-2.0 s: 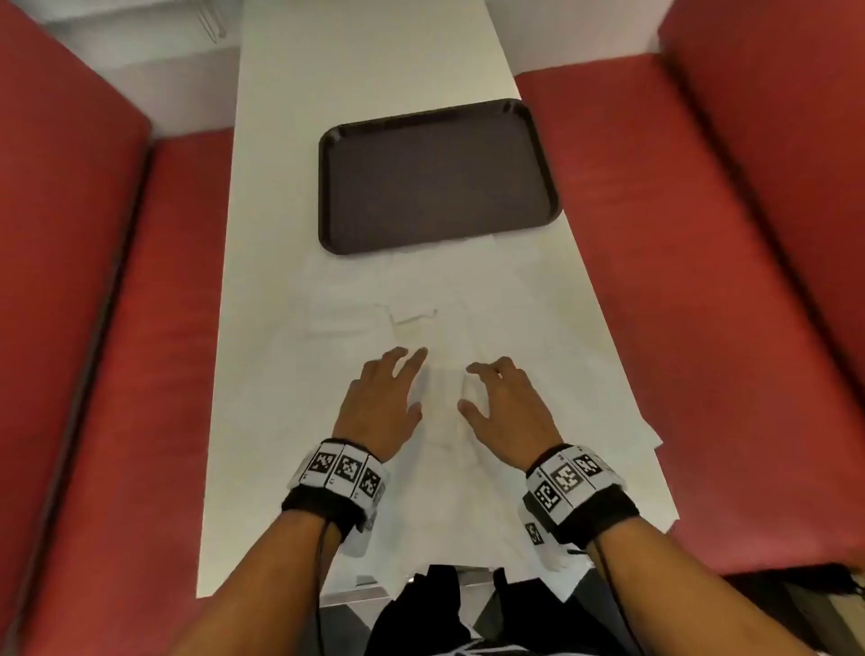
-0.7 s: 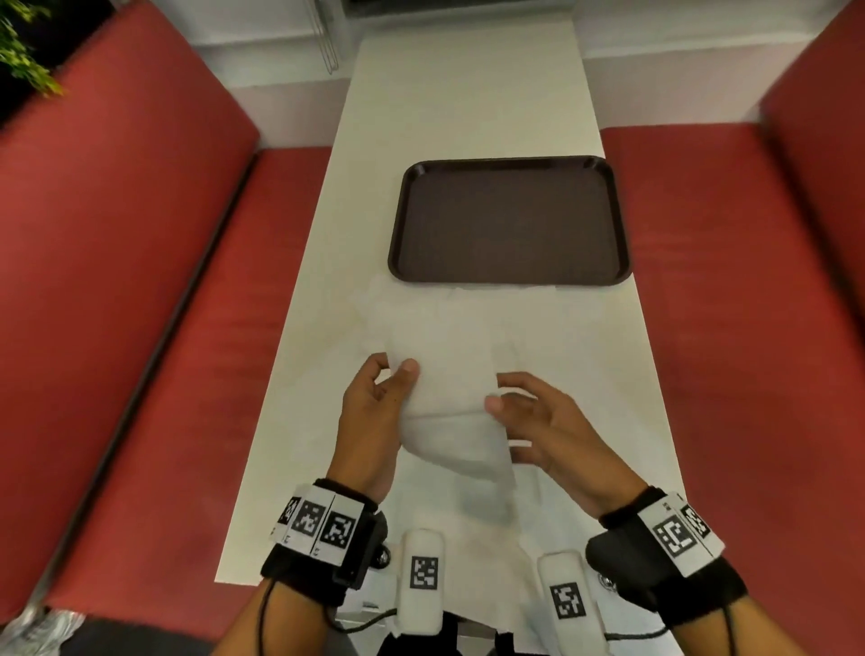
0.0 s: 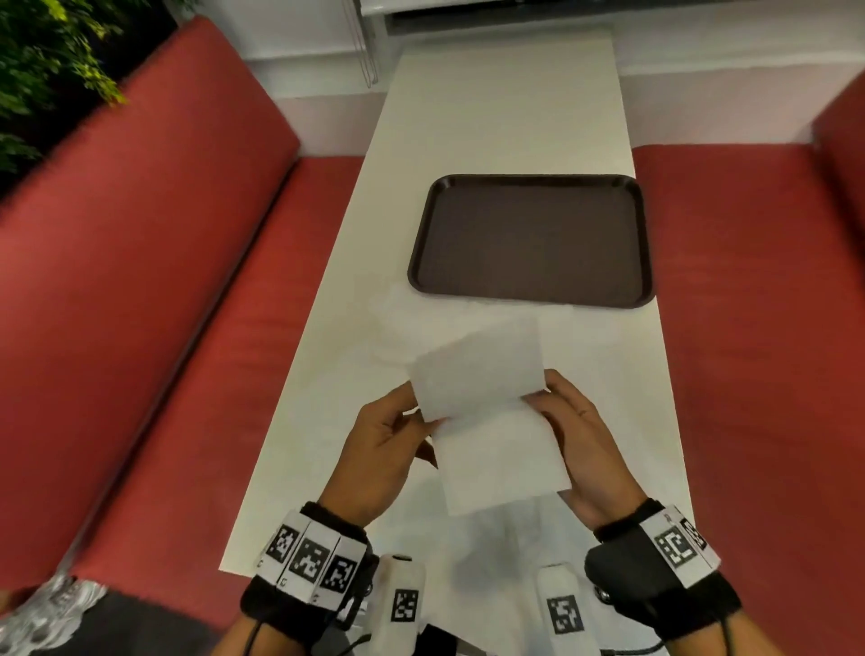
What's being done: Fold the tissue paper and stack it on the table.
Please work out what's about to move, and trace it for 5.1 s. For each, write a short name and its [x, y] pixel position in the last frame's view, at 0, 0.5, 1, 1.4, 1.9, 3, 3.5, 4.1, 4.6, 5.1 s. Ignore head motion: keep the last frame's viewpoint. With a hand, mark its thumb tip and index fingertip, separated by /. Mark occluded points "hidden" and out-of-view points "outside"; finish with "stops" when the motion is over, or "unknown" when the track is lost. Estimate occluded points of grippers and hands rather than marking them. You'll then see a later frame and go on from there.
white tissue paper: [487, 417] [438, 402] [342, 280] [351, 290] [351, 290] [351, 290] [351, 290] [351, 290] hidden hidden
white tissue paper: hidden hidden [407, 327] [407, 327] [407, 334] [460, 386] [447, 413] [382, 346] [358, 288] [353, 285]
left hand: [435, 409]/[457, 396] [419, 371]/[426, 367] [331, 265]/[333, 269] [334, 272]/[314, 264] [387, 337]/[366, 341] [424, 376]/[445, 352] [432, 376]/[431, 355] [378, 329]/[382, 333] [353, 274]/[350, 282] [340, 284]/[328, 261]
right hand: [528, 391]/[506, 385] [463, 362]/[466, 346] [401, 400]/[400, 388] [400, 397]/[399, 386] [424, 391]/[422, 381] [496, 376]/[477, 357] [465, 381]/[472, 355] [445, 353]/[445, 340] [446, 379]/[451, 359] [442, 387]/[443, 363]

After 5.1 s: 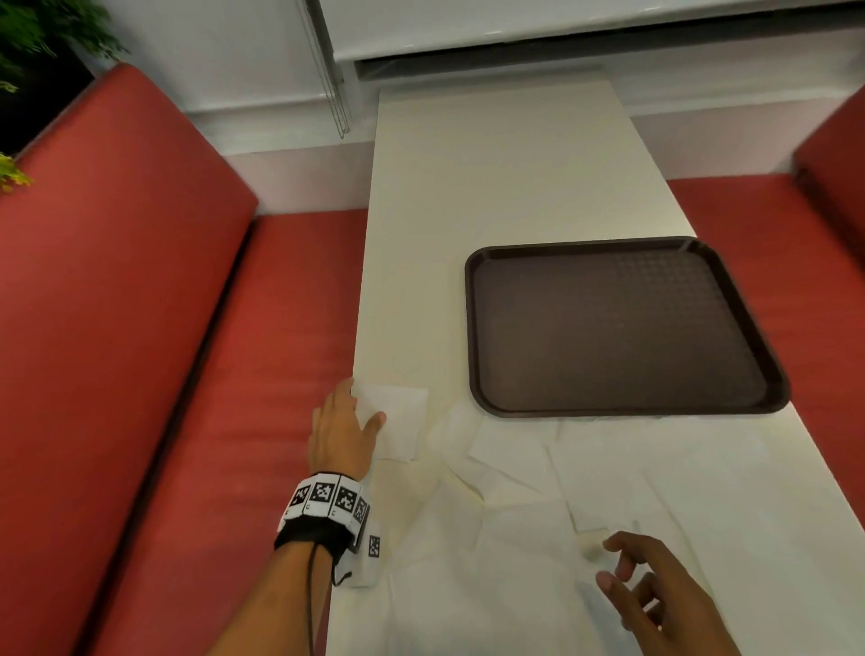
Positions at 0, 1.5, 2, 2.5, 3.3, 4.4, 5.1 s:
white tissue paper: hidden [498, 445] [498, 445] [548, 435] [674, 616] [402, 413] [409, 398]
left hand: [378, 414]/[355, 383] [521, 504]/[524, 494] [507, 451]/[484, 439] [550, 461]/[550, 466] [644, 589]/[595, 511] [383, 406]/[369, 422] [418, 422]/[418, 377]
right hand: [594, 591]/[603, 565] [627, 617]/[629, 624] [681, 648]/[682, 639] [683, 630]/[710, 584] [727, 558]/[725, 584] [628, 538]/[621, 507] [643, 569]/[624, 534]

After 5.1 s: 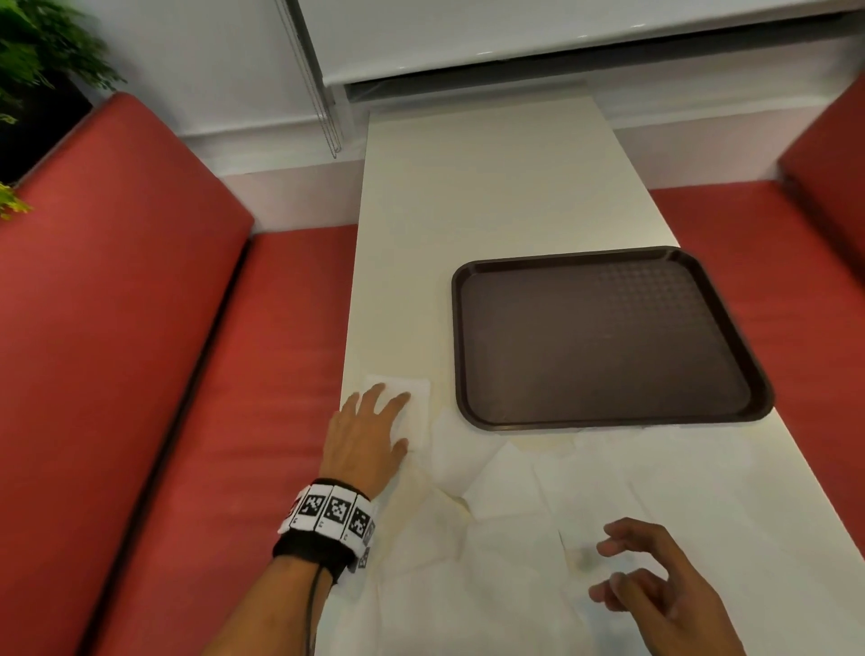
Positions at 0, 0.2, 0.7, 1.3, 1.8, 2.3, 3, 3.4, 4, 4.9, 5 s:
white tissue paper: [504, 483] [504, 483] [513, 467] [629, 584] [686, 617] [637, 608] [395, 410] stops
white tissue paper: hidden hidden hidden hidden hidden hidden hidden hidden [517, 609] [551, 609] [573, 631]
left hand: [404, 437]/[404, 391] [464, 460]/[449, 432] [490, 480]/[493, 463] [576, 521]/[581, 441] [707, 605]/[684, 567] [624, 584]/[607, 555] [364, 392]/[365, 411] [400, 429]/[396, 415] [478, 542]/[471, 541] [531, 547]/[525, 539] [551, 568]/[544, 561]
right hand: [625, 582]/[605, 547] [615, 584]/[597, 552] [587, 577]/[596, 527] [667, 543]/[631, 525] [721, 595]/[687, 575] [663, 554]/[679, 536] [638, 549]/[645, 544] [600, 591]/[608, 576] outside outside outside/[667, 642]

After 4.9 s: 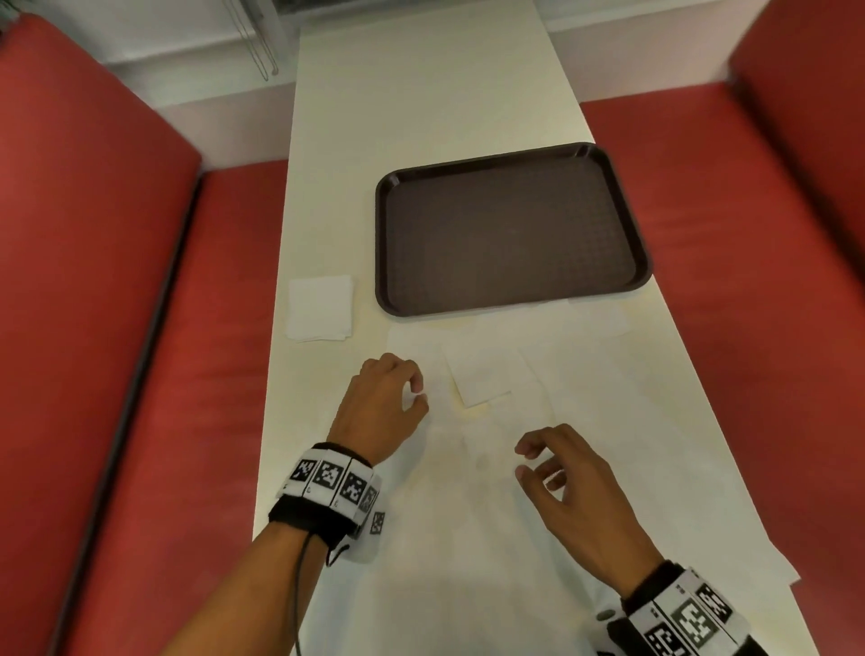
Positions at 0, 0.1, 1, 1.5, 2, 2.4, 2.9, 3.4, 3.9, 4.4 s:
white tissue paper: [439, 440] [443, 443] [465, 362] [461, 370] [494, 423] [431, 418] [400, 399] [322, 302] [326, 312] [330, 311]
left hand: [423, 394]/[418, 389] [426, 398]/[421, 394] [431, 337]/[425, 304] [420, 320]/[413, 291] [455, 408]/[477, 397] [377, 386]/[380, 337] [372, 351]/[377, 348] [303, 295]/[303, 294] [306, 300]/[286, 312] [368, 312]/[342, 270]
right hand: [518, 469]/[514, 457] [498, 461]/[500, 433] [490, 423]/[492, 379] [516, 384]/[503, 367] [536, 361]/[512, 360] [450, 366]/[452, 320] [406, 373]/[413, 316] [470, 387]/[489, 329] [506, 424]/[499, 362] [508, 427]/[502, 372]

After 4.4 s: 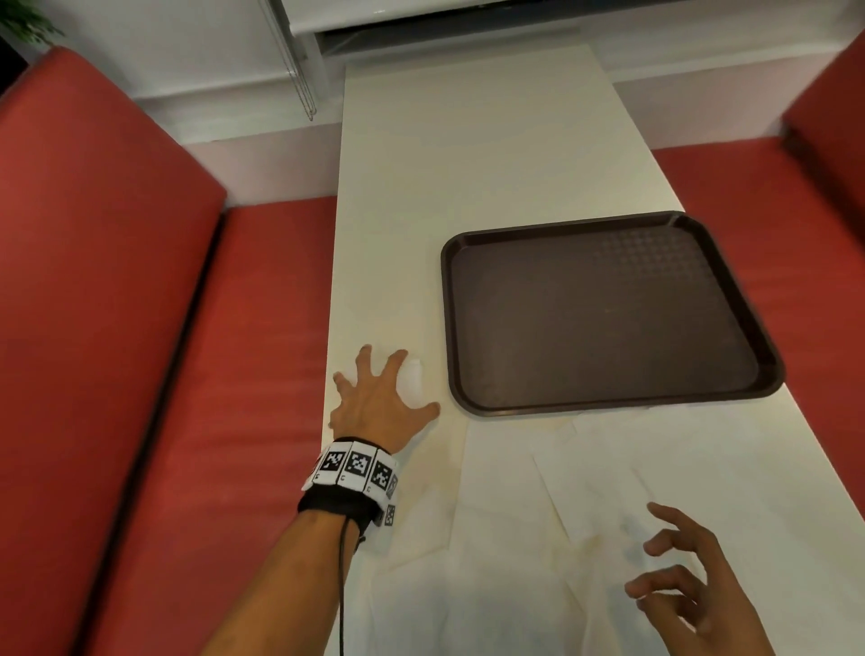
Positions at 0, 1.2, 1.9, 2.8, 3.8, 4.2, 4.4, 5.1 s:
white tissue paper: hidden hidden outside outside outside [611, 628] [473, 487] [392, 421]
left hand: [439, 409]/[405, 354] [424, 427]/[413, 382] [563, 637]/[558, 587] outside outside [580, 618]/[530, 603] [441, 466]/[427, 506] [371, 404]/[330, 396]
right hand: [646, 593]/[641, 521] [649, 635]/[633, 584] outside outside/[771, 585] outside [641, 559]/[668, 527] [616, 525]/[629, 493] [586, 598]/[577, 544]

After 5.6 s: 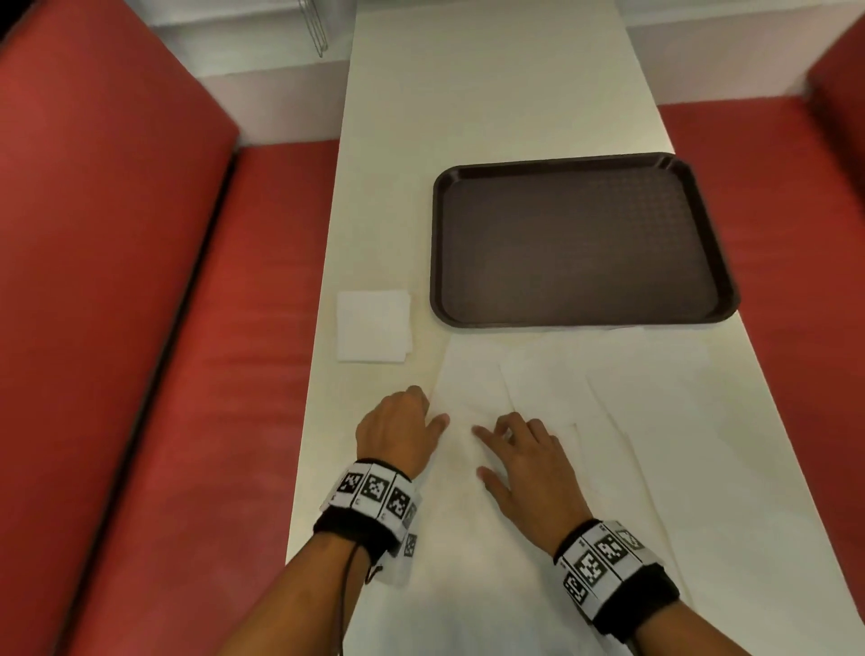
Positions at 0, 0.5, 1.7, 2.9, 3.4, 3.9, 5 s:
white tissue paper: [470, 381] [523, 428] [531, 462] [384, 328] stops
white tissue paper: [547, 388] [547, 388] [547, 388] [547, 388] [547, 388] [545, 389] [662, 451]
left hand: [447, 408]/[424, 410] [519, 420]/[485, 417] [517, 432]/[497, 443] [384, 304]/[357, 268] [430, 335]/[402, 293] [431, 332]/[411, 290] [616, 393]/[600, 399]
right hand: [480, 477]/[477, 434] [584, 442]/[598, 347] [575, 421]/[553, 411] [563, 417]/[559, 410] [557, 427]/[550, 413] [540, 415]/[541, 401] [748, 451]/[733, 444]

